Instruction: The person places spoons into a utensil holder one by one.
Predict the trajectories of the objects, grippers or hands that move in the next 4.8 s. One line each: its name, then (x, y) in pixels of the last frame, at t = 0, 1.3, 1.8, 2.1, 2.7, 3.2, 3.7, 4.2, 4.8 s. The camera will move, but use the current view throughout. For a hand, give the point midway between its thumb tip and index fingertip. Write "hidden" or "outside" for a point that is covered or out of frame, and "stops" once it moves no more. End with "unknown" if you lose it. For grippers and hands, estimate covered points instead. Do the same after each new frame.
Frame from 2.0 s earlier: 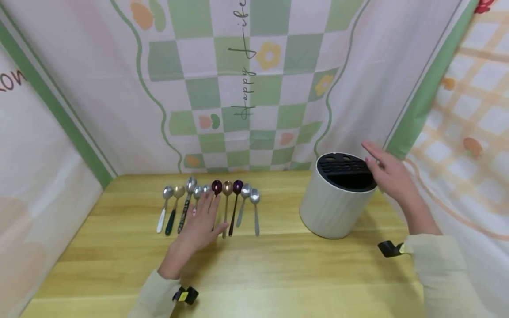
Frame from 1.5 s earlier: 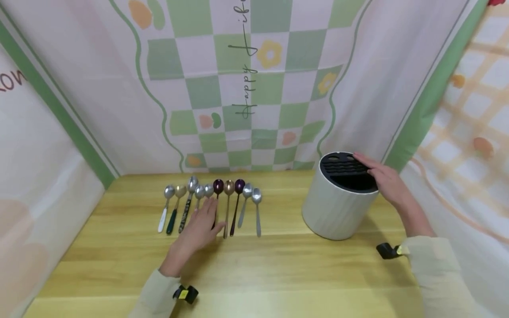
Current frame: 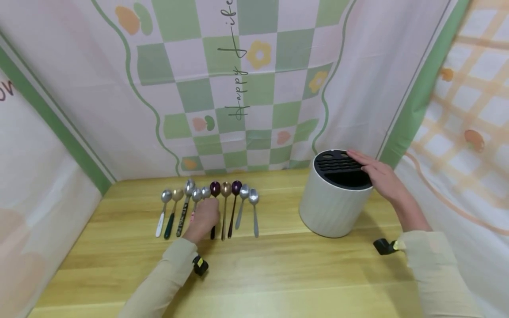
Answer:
dark red long-handled spoon: (215, 196) (221, 196) (235, 181) (244, 178) (260, 169) (280, 156) (306, 141) (323, 132) (350, 132)
left hand: (224, 215) (229, 210) (242, 200) (255, 193) (272, 183) (294, 169) (318, 154) (336, 146) (361, 146)

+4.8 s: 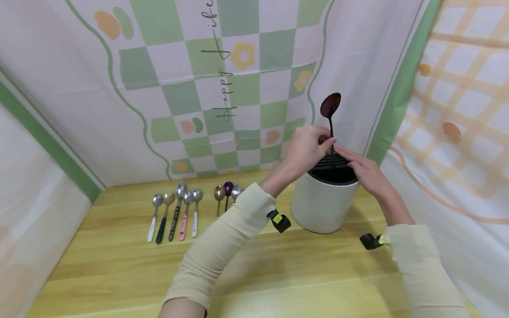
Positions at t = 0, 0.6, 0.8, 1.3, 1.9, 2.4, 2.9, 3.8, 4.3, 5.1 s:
dark red long-handled spoon: (332, 129) (342, 136) (345, 141) (343, 145) (342, 147) (345, 149) (341, 155) hidden hidden (336, 181)
left hand: (345, 142) (353, 154) (355, 159) (352, 164) (353, 162) (354, 162) (349, 163) (339, 167) (334, 170) (304, 169)

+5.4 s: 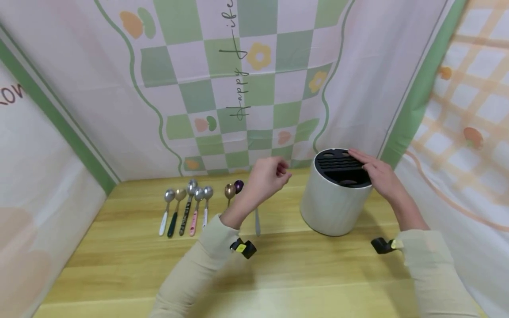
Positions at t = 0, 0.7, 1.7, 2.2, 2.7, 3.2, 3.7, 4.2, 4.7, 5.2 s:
copper long-handled spoon: (229, 195) (229, 195) (229, 195) (225, 203) (225, 203) (225, 203) (234, 195) (253, 181) (268, 171) (281, 164)
left hand: (301, 172) (260, 192) (241, 210) (240, 210) (238, 211) (238, 206) (250, 193) (268, 184) (282, 176) (295, 169)

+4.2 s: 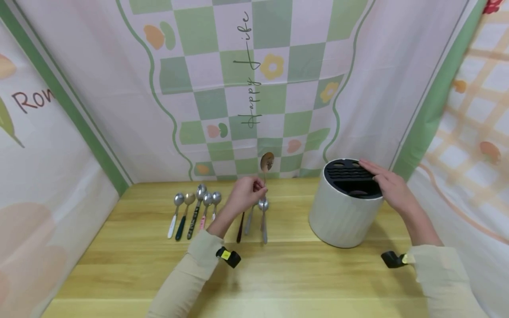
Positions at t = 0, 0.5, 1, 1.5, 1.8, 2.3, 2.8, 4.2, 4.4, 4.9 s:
copper long-handled spoon: (265, 185) (279, 178) (292, 171) (306, 163) (315, 155) (328, 146) (347, 142) (363, 157) (363, 160) (364, 166)
left hand: (276, 190) (291, 184) (304, 177) (318, 171) (327, 164) (341, 153) (358, 150) (374, 172) stops

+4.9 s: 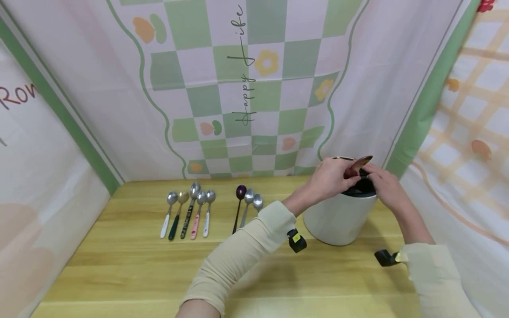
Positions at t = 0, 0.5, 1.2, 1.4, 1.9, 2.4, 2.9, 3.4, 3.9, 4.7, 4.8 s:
copper long-handled spoon: (359, 165) (354, 174) (354, 179) (355, 178) (353, 187) stops
purple long-handled spoon: (238, 208) (238, 208) (238, 208) (238, 208) (238, 208) (238, 208) (238, 208) (238, 208) (238, 208) (238, 208) (228, 213)
left hand: (370, 174) (365, 180) (363, 185) (363, 185) (353, 180) (333, 181) (309, 185) (282, 190) (263, 199) (249, 211) (248, 212)

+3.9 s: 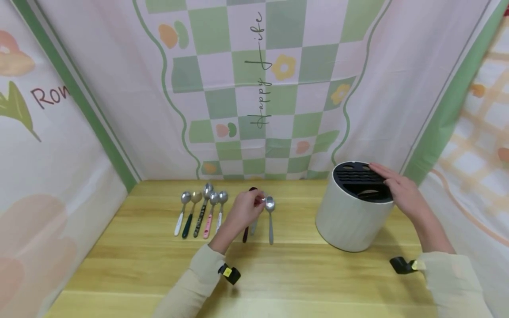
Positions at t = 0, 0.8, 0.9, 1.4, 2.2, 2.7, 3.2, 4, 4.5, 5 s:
purple long-handled spoon: (246, 231) (246, 231) (250, 211) (250, 209) (250, 207) (257, 197) (266, 189) (287, 176) (305, 169) (328, 160)
left hand: (276, 201) (261, 213) (260, 214) (259, 216) (258, 214) (268, 207) (278, 199) (298, 189) (315, 184) (337, 175)

